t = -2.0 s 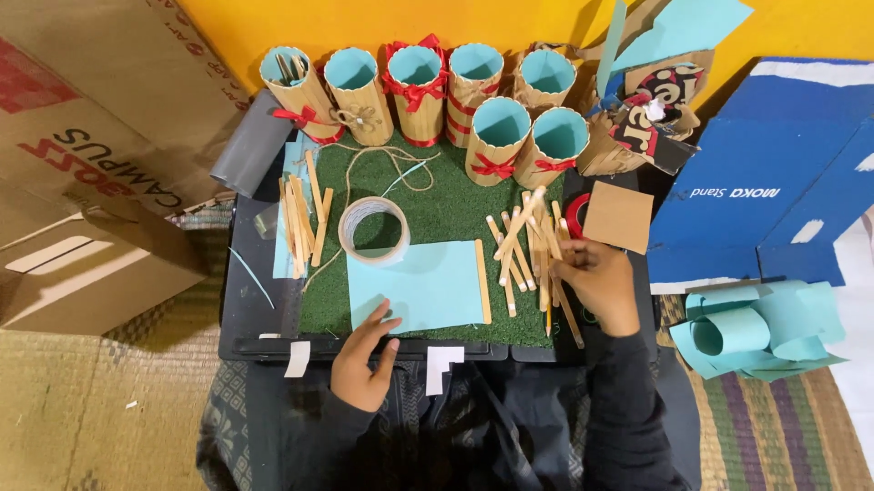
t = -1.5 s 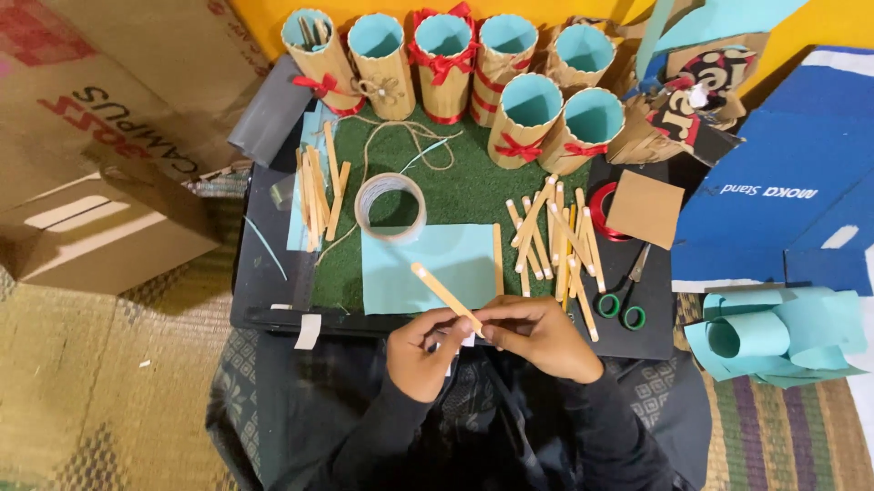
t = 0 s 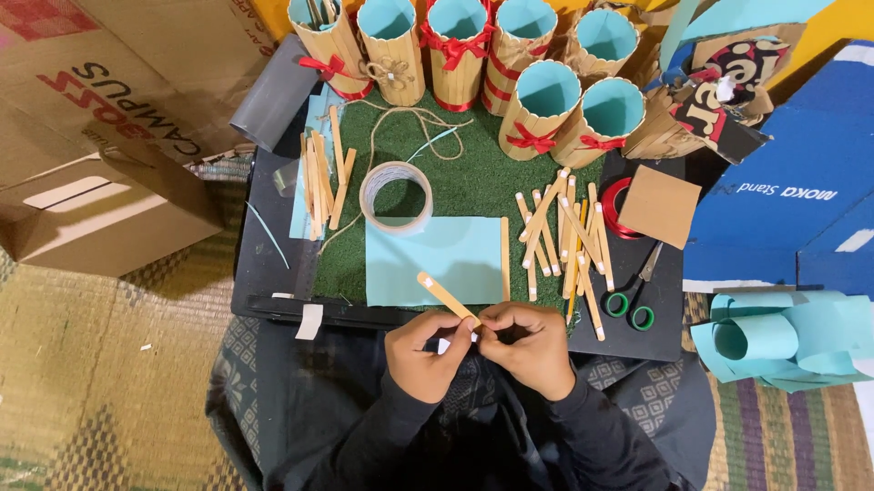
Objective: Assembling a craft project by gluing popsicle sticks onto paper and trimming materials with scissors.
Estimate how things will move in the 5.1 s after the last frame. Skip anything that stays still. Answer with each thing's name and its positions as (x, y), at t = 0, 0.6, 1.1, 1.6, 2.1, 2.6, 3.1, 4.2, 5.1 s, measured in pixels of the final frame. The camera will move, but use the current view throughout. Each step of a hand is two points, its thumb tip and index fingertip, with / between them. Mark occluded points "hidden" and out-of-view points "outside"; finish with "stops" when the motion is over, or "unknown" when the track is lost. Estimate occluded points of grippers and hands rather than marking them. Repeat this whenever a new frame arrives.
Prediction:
wooden popsicle stick with taped ends: (449, 299) (440, 296) (478, 288) (505, 309) (498, 320) (460, 324) (459, 323) (455, 319) (478, 279)
left hand: (469, 329)/(466, 322) (462, 324)/(457, 319) (475, 323)/(477, 330) (484, 349)/(486, 343) (472, 338)/(474, 330) (491, 329)/(490, 322) (489, 331)/(488, 324) (483, 331)/(478, 322) (488, 300)/(465, 282)
right hand: (483, 338)/(490, 332) (491, 329)/(499, 321) (537, 292)/(545, 287) (561, 288)/(546, 263) (539, 312)/(533, 300) (506, 325)/(512, 321) (503, 337)/(508, 327) (507, 329)/(522, 324) (576, 270)/(576, 241)

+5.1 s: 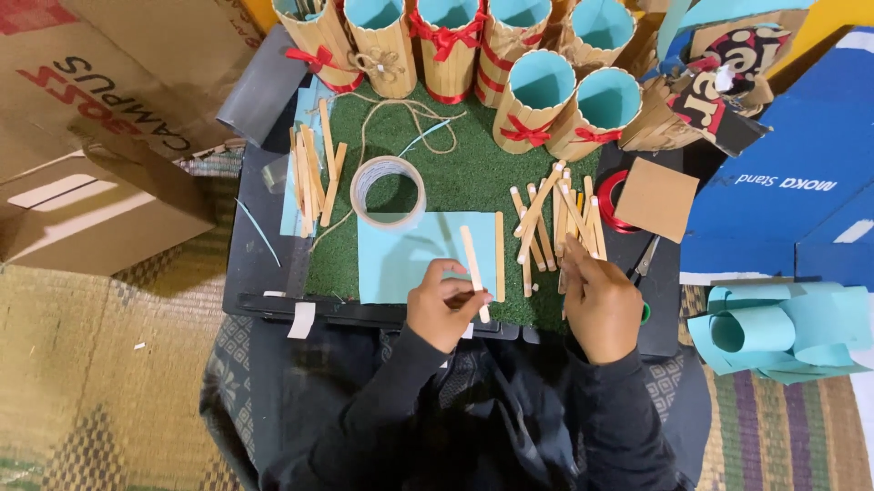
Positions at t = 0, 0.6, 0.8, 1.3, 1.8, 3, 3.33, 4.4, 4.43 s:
wooden popsicle stick with taped ends: (475, 274) (490, 256) (490, 256) (493, 259) (494, 259) (498, 257) stops
left hand: (485, 295)/(462, 278) (496, 277)/(485, 259) (497, 278)/(485, 259) (497, 278)/(487, 260) (499, 277)/(488, 260) (499, 265)/(494, 259) (497, 270)/(498, 238) (498, 257)/(504, 225) (498, 259)/(504, 228)
right hand: (574, 265)/(575, 235) (557, 260)/(560, 248) (554, 262)/(554, 250) (552, 263)/(552, 249) (553, 265)/(553, 248) (516, 294)/(512, 294) (501, 303)/(500, 306) (563, 266)/(565, 263) (570, 264)/(572, 260)

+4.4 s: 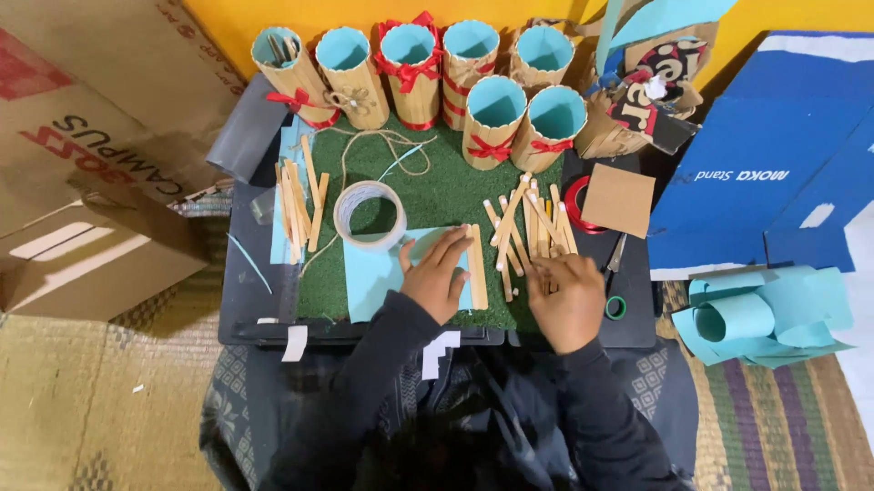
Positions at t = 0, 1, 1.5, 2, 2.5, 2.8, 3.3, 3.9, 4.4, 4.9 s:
wooden popsicle stick with taped ends: (511, 213) (511, 213) (520, 217) (447, 262) (432, 271) (435, 278) (448, 282) stops
left hand: (469, 269)/(472, 240) (491, 325)/(493, 319) (497, 323)/(503, 312) (462, 298)/(465, 291) (454, 301)/(455, 299) (460, 302)/(457, 304) (464, 304)/(462, 310) stops
right hand: (534, 268)/(535, 264) (504, 272)/(510, 263) (528, 270)/(533, 269) (473, 302)/(475, 307) (465, 311)/(462, 311) (473, 317)/(470, 309) (473, 322)/(474, 319) stops

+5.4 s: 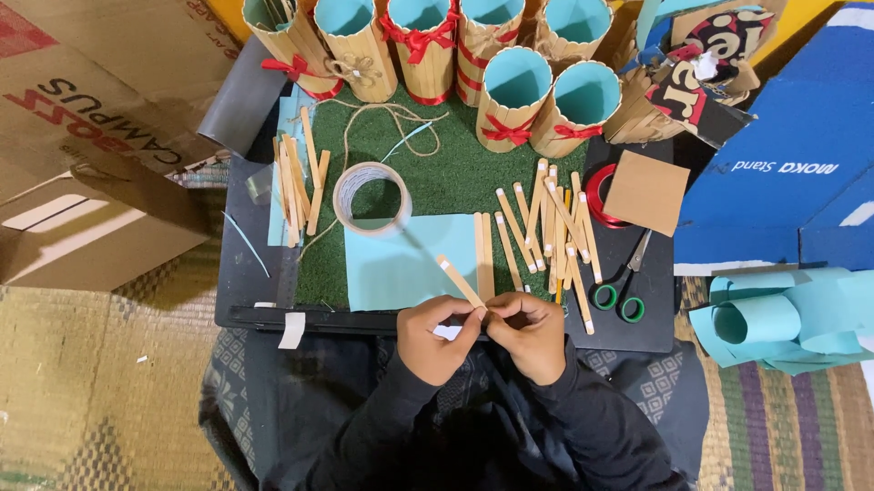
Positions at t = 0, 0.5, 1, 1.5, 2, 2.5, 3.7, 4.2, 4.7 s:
wooden popsicle stick with taped ends: (462, 284) (435, 274) (489, 277) (476, 305) (444, 290) (457, 288) (451, 296) (443, 289) (442, 289)
left hand: (481, 307)/(478, 317) (465, 301)/(462, 312) (465, 308)/(478, 308) (449, 313)/(461, 311) (477, 299)/(477, 294) (480, 306)/(479, 307) (476, 309)/(475, 310) (466, 301)/(469, 299) (463, 300)/(466, 297)
right hand: (486, 319)/(491, 319) (504, 303)/(507, 302) (526, 272)/(541, 267) (520, 301)/(520, 286) (491, 316)/(491, 303) (484, 330)/(486, 323) (499, 321)/(492, 322) (480, 321)/(479, 310) (484, 315)/(481, 309)

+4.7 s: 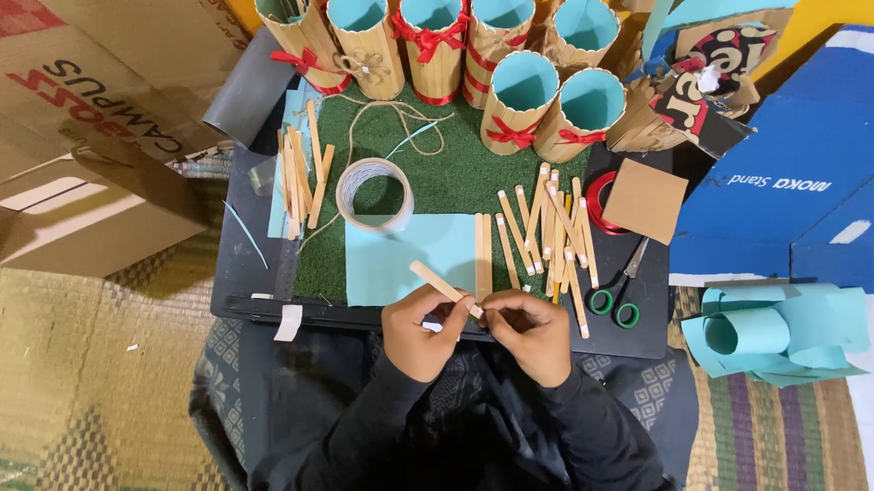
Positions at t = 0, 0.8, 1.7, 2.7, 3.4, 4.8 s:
wooden popsicle stick with taped ends: (447, 288) (466, 318) (450, 286) (453, 280) (469, 276) (471, 259)
left hand: (468, 299)/(471, 296) (492, 312)/(485, 308) (474, 305)/(473, 301) (459, 285)/(465, 293) (475, 297)/(476, 292) (464, 263)/(465, 262)
right hand: (486, 315)/(484, 309) (494, 316)/(502, 313) (490, 313)/(490, 316) (529, 269)/(532, 261) (481, 307)/(481, 309) (517, 279)/(515, 266)

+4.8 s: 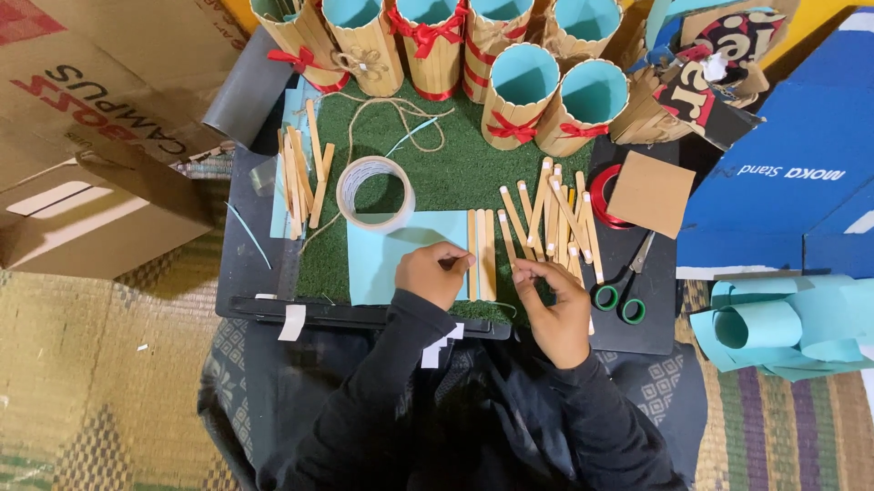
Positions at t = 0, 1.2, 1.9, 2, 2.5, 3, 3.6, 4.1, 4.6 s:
wooden popsicle stick with taped ends: (509, 247) (509, 247) (509, 247) (509, 247) (509, 247) (509, 247) (509, 247) (516, 251) (474, 270)
left hand: (465, 260)/(466, 258) (470, 257)/(467, 258) (473, 255)/(467, 256) (474, 256)/(466, 259) (486, 250)/(485, 228) (488, 245)/(481, 222) (501, 278)/(504, 241) (480, 253)/(484, 237) (493, 304)/(488, 301)
right hand: (518, 276)/(516, 262) (518, 274)/(515, 263) (505, 280)/(501, 272) (491, 289)/(490, 284) (468, 299)/(490, 305) (483, 308)/(484, 307) (623, 260)/(617, 242) (519, 288)/(529, 288) (493, 314)/(498, 303)

